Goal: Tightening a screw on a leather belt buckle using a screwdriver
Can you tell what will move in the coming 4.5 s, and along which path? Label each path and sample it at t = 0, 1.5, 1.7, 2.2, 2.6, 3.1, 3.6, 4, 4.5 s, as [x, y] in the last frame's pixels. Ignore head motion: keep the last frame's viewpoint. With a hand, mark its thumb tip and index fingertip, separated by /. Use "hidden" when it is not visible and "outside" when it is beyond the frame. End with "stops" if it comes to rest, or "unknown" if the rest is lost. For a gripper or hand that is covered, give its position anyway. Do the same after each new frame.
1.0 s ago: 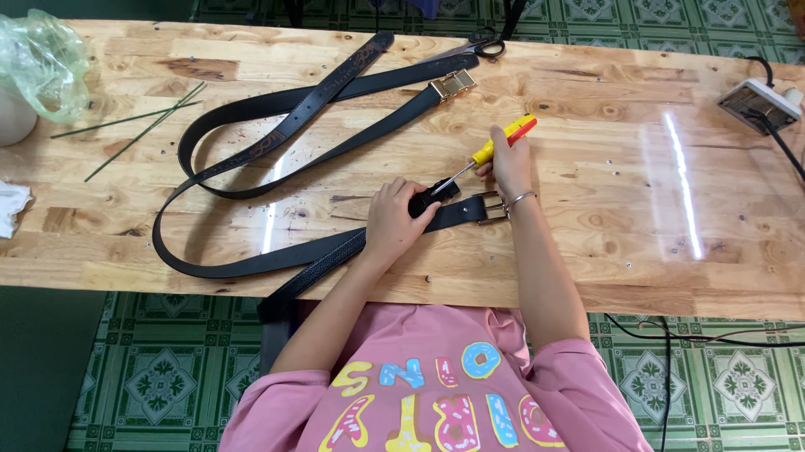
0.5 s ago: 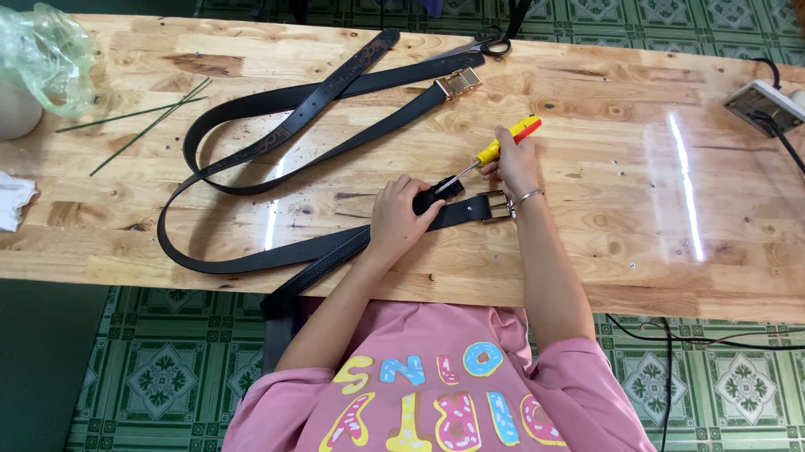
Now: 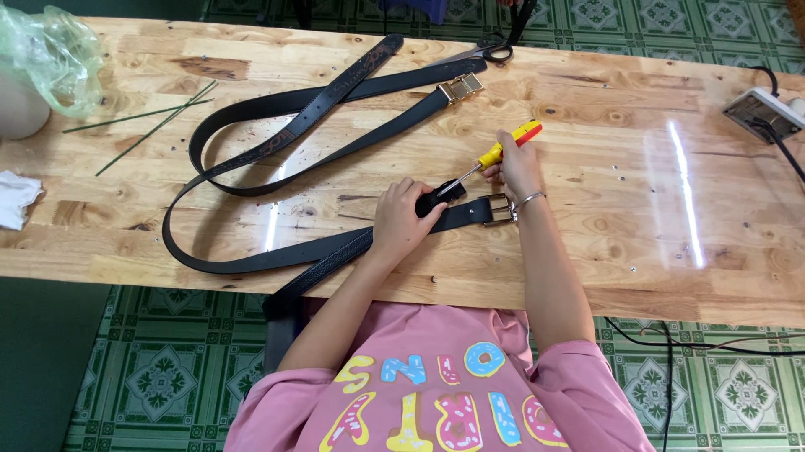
yellow and red screwdriver: [496, 153] [501, 144] [504, 144] [502, 148] [491, 152] [499, 143] [502, 142] [505, 139] [511, 140]
black textured belt with black buckle: [347, 254] [371, 236] [373, 235] [374, 233] [368, 236] [451, 186] stops
left hand: [443, 207]/[431, 193] [438, 214]/[436, 196] [436, 215]/[435, 196] [436, 212]/[437, 191] [431, 207]/[433, 194] [439, 207]/[430, 208] [445, 204]/[433, 207] [447, 200]/[436, 213] [446, 204]/[436, 213]
right hand: [499, 132]/[504, 144] [506, 120]/[514, 126] [508, 115]/[517, 115] [490, 135]/[507, 115] [475, 146]/[491, 128] [486, 138]/[501, 121] [484, 136]/[499, 119] [491, 129]/[504, 114] [499, 127]/[512, 114]

